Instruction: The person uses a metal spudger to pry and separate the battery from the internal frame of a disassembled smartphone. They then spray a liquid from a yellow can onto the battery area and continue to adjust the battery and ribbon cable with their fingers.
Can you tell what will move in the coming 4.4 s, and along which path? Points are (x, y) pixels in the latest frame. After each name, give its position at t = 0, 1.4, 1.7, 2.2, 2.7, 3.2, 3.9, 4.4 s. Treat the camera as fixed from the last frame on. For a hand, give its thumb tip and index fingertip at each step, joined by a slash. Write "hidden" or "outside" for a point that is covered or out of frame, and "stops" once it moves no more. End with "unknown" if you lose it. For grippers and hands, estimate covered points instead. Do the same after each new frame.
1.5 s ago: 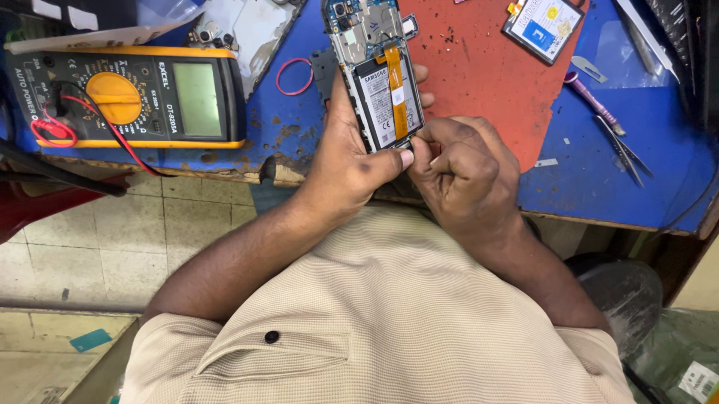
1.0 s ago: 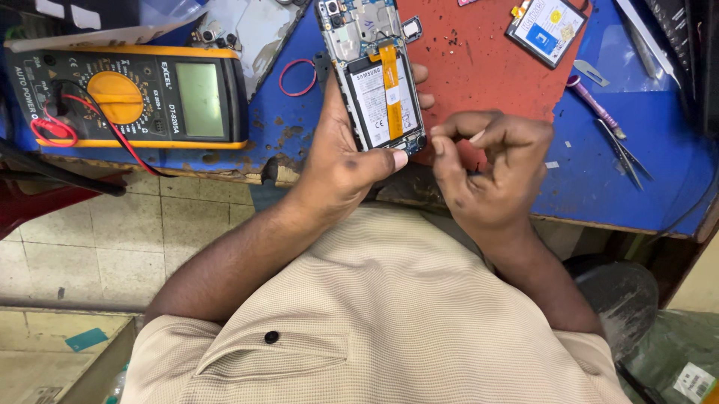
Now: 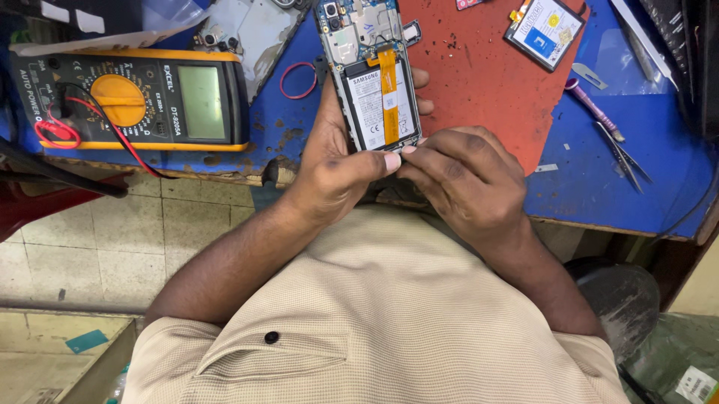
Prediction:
opened Samsung smartphone: (370, 76) (368, 88) (371, 86) (386, 98) (395, 120) (393, 121) (443, 135) (449, 159)
small circuit board with thin wire: (404, 149) (406, 162) (418, 166) (514, 97) (506, 9) (475, 22) (464, 47) (464, 47)
left hand: (388, 161)/(378, 60) (362, 115)/(380, 66) (367, 119)/(383, 68) (373, 125)/(399, 87) (366, 120)/(413, 94) (357, 98)/(423, 89) (398, 135)/(424, 87) (425, 161)/(470, 132)
right hand: (401, 165)/(414, 149) (404, 185)/(399, 172) (411, 180)/(412, 176) (506, 92)/(520, 80) (543, 7)/(536, 6) (490, 6)/(484, 12) (447, 188)/(507, 107) (465, 192)/(507, 121)

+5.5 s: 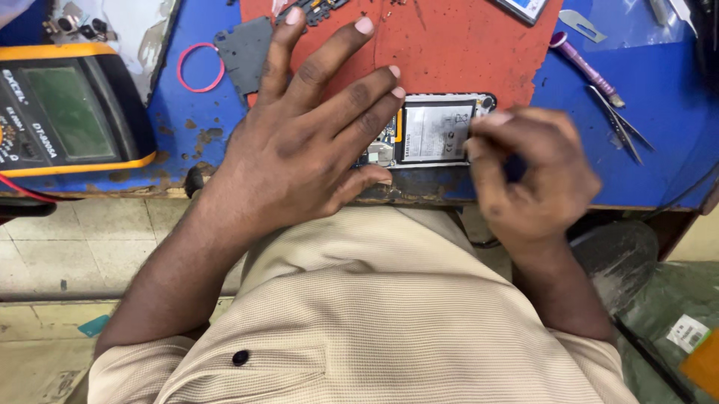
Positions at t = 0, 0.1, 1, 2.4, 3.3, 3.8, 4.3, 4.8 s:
opened Samsung smartphone: (411, 130) (413, 128) (414, 127) (448, 106) (448, 106) (448, 106) (447, 115) (449, 118)
flat metal spudger: hidden hidden hidden hidden hidden (482, 250) (468, 159) (461, 161)
left hand: (380, 180)/(386, 102) (380, 180)/(385, 101) (395, 177)/(403, 92) unknown
right hand: (475, 131)/(495, 117) (495, 127)/(532, 105) unknown

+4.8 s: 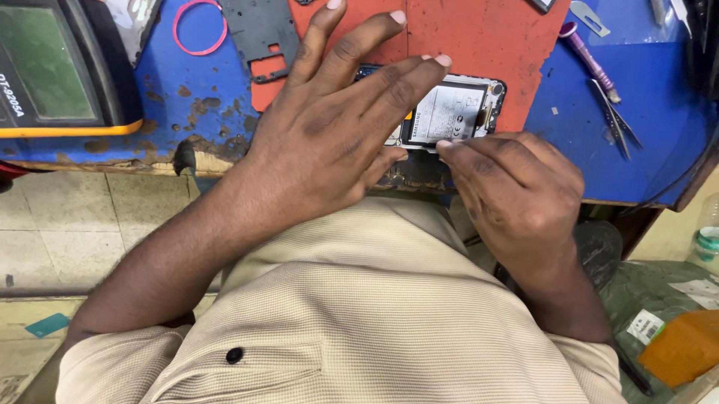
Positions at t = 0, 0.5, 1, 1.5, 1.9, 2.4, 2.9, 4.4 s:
opened Samsung smartphone: (427, 111) (427, 112) (422, 113) (421, 122) (421, 120) (420, 123) stops
flat metal spudger: (440, 149) (438, 153) (510, 60) (434, 84) (434, 82) (436, 86) (431, 84) (454, 86)
left hand: (400, 158)/(435, 63) (402, 159)/(439, 56) (396, 160)/(435, 56) (396, 160)/(430, 48) (395, 156)/(430, 48) (393, 158)/(429, 50) (392, 154)/(428, 44) (394, 165)/(435, 55)
right hand: (447, 154)/(448, 141) (442, 155)/(445, 149) (527, 80)/(530, 77) (448, 86)/(454, 72) (444, 83)/(450, 67) (451, 67)/(452, 53) (451, 79)/(448, 63) (480, 91)/(480, 69)

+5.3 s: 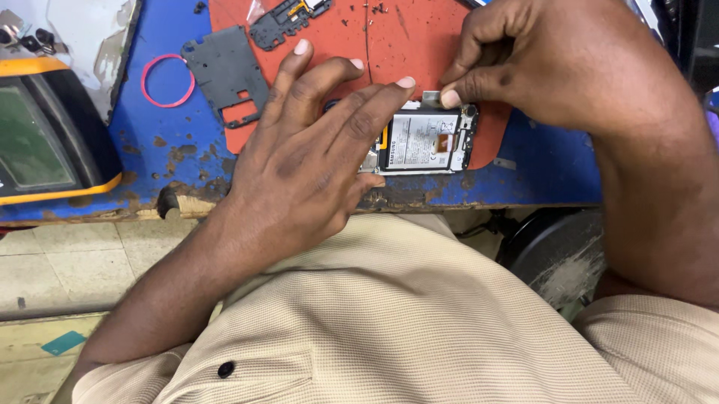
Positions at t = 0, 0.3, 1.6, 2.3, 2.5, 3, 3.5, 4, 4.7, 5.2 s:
opened Samsung smartphone: (400, 139) (398, 140) (402, 143) (400, 143) (401, 141) (401, 136) (387, 129) (406, 137) stops
flat metal spudger: (434, 100) (427, 105) (411, 111) (415, 114) (417, 112) (419, 106) stops
left hand: (376, 183)/(403, 80) (376, 186)/(400, 83) (374, 171)/(400, 79) (378, 179)/(397, 83) (377, 175)/(396, 82) (371, 174)/(395, 78) (365, 191)/(382, 80) (186, 199)/(184, 206) (184, 97)/(166, 81) (179, 181)/(143, 170)
right hand: (451, 90)/(459, 88) (452, 104)/(449, 81) (417, 90)/(421, 81) (434, 74)/(424, 63) (434, 73)/(423, 68) (429, 72)/(432, 65) (471, 91)/(490, 61) (370, 238)/(369, 245) (362, 245)/(362, 236) (357, 280)/(359, 267)

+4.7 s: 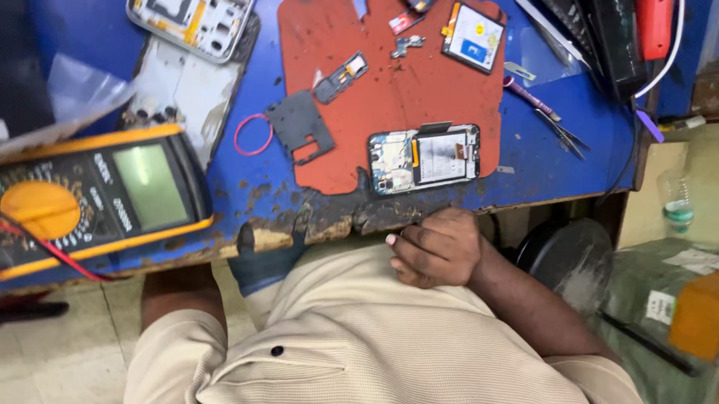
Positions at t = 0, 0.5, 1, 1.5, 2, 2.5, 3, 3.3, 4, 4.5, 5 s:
opened Samsung smartphone: (424, 158) (424, 158) (424, 158) (424, 158) (408, 162) (409, 160) (409, 163) stops
yellow spray can: hidden (177, 253) outside (624, 208) (554, 154) (558, 144) (554, 144) (558, 145) (557, 145) (568, 149) (568, 149)
left hand: (190, 171)/(174, 159) (191, 244)/(157, 237) outside (450, 245)/(478, 220) (479, 229)/(513, 189) (469, 238)/(494, 202) (471, 238)/(491, 208) (471, 239)/(491, 209) (472, 236)/(490, 208) (470, 236)/(485, 211) (472, 236)/(484, 212)
right hand: (393, 250)/(395, 240) (399, 273)/(403, 258) outside (550, 207)/(678, 202) (519, 183)/(525, 150) (497, 162)/(448, 146) (489, 170)/(443, 139) (488, 170)/(445, 141) (490, 177)/(446, 137) (500, 178)/(466, 136) (502, 179)/(468, 135)

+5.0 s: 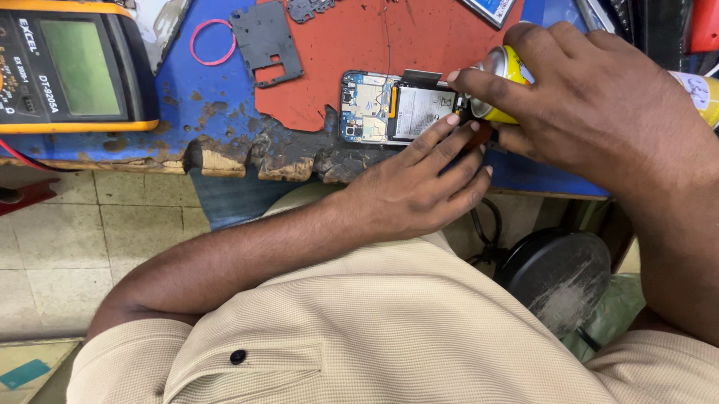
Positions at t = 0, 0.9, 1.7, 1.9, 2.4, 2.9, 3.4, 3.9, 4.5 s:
yellow spray can: (590, 93) (525, 179) (505, 196) (503, 202) (502, 208) (510, 210) (529, 212) stops
left hand: (464, 198)/(481, 172) (369, 173)/(384, 134) (370, 155)/(356, 65) (372, 155)/(353, 67) (374, 156)/(353, 67) (374, 156)/(352, 69) (376, 152)/(357, 65) stops
right hand: (507, 132)/(470, 66) (462, 194)/(425, 144) (443, 198)/(413, 136) (437, 203)/(417, 137) (439, 198)/(418, 138) (443, 204)/(427, 135) (470, 200)/(463, 133) (478, 195)/(480, 136) (473, 196)/(481, 137)

